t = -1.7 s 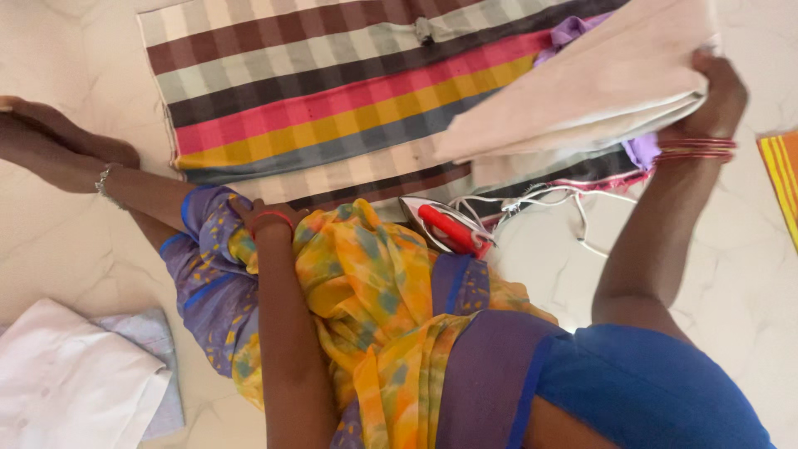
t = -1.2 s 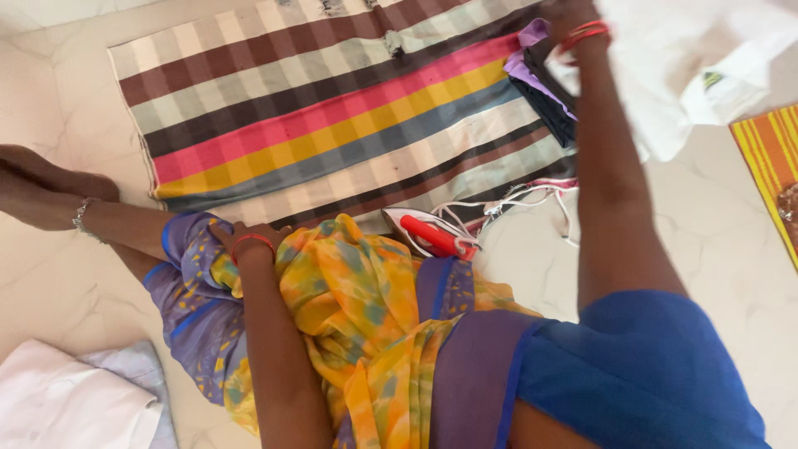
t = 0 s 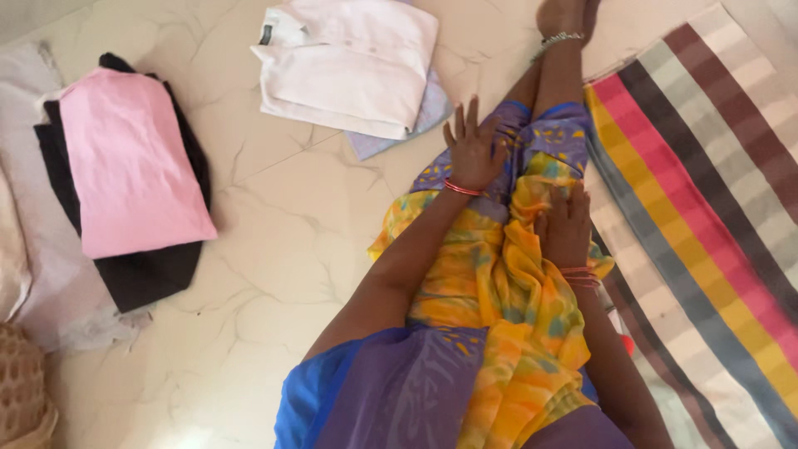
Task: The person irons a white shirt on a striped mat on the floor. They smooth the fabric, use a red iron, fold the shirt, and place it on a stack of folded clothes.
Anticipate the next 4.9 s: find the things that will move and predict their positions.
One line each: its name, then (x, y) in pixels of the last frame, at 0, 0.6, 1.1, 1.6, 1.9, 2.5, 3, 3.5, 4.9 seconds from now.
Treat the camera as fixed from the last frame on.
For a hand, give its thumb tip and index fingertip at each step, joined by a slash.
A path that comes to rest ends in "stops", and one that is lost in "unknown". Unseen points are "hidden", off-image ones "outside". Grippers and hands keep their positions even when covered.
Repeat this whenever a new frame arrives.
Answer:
white shirt with black label: (347, 65) (347, 65) (372, 49) outside outside outside outside outside (786, 210)
left hand: (502, 146)/(494, 117) (395, 135)/(382, 110) (427, 25)/(422, 14) (609, 227)/(617, 190) (595, 188)/(594, 165) (627, 188)/(647, 161) (628, 181)/(643, 161) (630, 185)/(639, 174) (633, 186)/(643, 180)
right hand: (541, 216)/(555, 187) (538, 206)/(551, 177) (541, 214)/(565, 185) (520, 219)/(537, 195) (527, 223)/(538, 209) (615, 183)/(638, 157) (591, 185)/(608, 158) (651, 188)/(700, 180) (686, 157)/(693, 150)

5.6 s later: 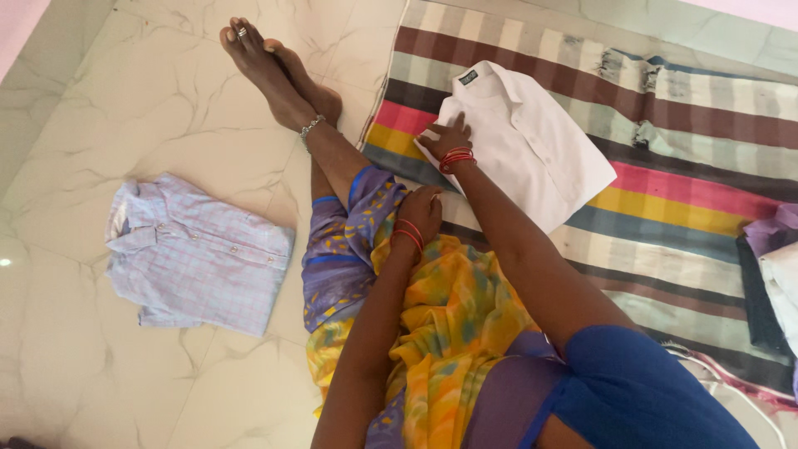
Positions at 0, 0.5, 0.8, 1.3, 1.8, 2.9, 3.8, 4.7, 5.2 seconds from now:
white shirt with black label: (524, 147) (511, 161) (556, 171) (571, 205) (584, 201) (598, 230) (571, 202) (578, 170) (598, 173)
left hand: (436, 198)/(440, 188) (439, 199)/(442, 190) (444, 206)/(441, 195) (446, 213)/(442, 203) (442, 217)/(436, 211) (438, 174)/(432, 167) (449, 158)/(431, 147) (415, 158)/(398, 141) (398, 158)/(391, 146)
right hand: (419, 140)/(435, 122) (508, 128)/(519, 115) (633, 190)/(654, 169) (744, 304)/(748, 313) (686, 251)/(702, 248) (479, 170)/(487, 144) (543, 141)/(552, 132) (504, 197)/(498, 182) (706, 232)/(745, 244)

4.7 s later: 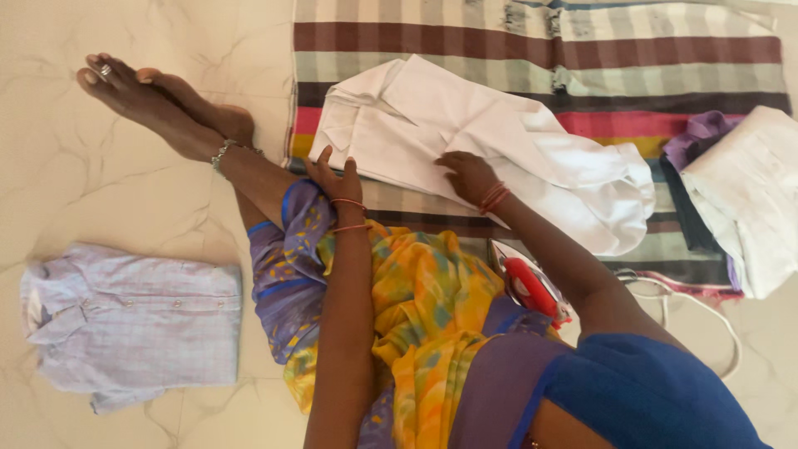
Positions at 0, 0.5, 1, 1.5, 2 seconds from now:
left hand: (351, 160)/(330, 148) (336, 164)/(325, 154) stops
right hand: (448, 176)/(438, 162) (635, 160)/(671, 162) (632, 137)/(646, 148) (637, 150)/(663, 134) (680, 166)/(698, 163)

